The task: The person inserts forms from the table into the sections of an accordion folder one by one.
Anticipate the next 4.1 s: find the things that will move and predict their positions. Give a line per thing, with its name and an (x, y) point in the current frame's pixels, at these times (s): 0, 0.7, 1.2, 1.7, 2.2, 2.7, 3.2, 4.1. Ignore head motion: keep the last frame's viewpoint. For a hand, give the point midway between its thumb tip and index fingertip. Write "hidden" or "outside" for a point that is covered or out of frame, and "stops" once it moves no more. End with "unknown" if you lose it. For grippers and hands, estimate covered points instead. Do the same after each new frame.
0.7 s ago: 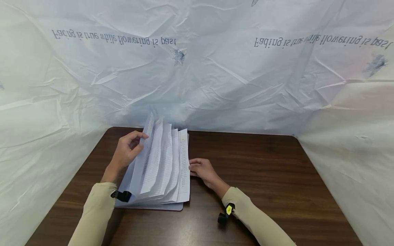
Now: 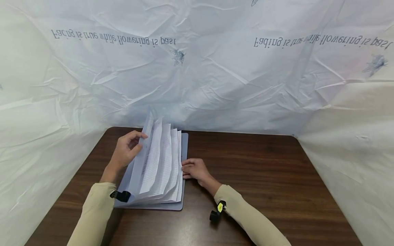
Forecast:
left hand: (142, 142) (143, 142) (148, 141) (155, 144) (163, 148) (170, 151) (179, 154) (182, 166)
right hand: (181, 168) (186, 167) (186, 177) (185, 183) stops

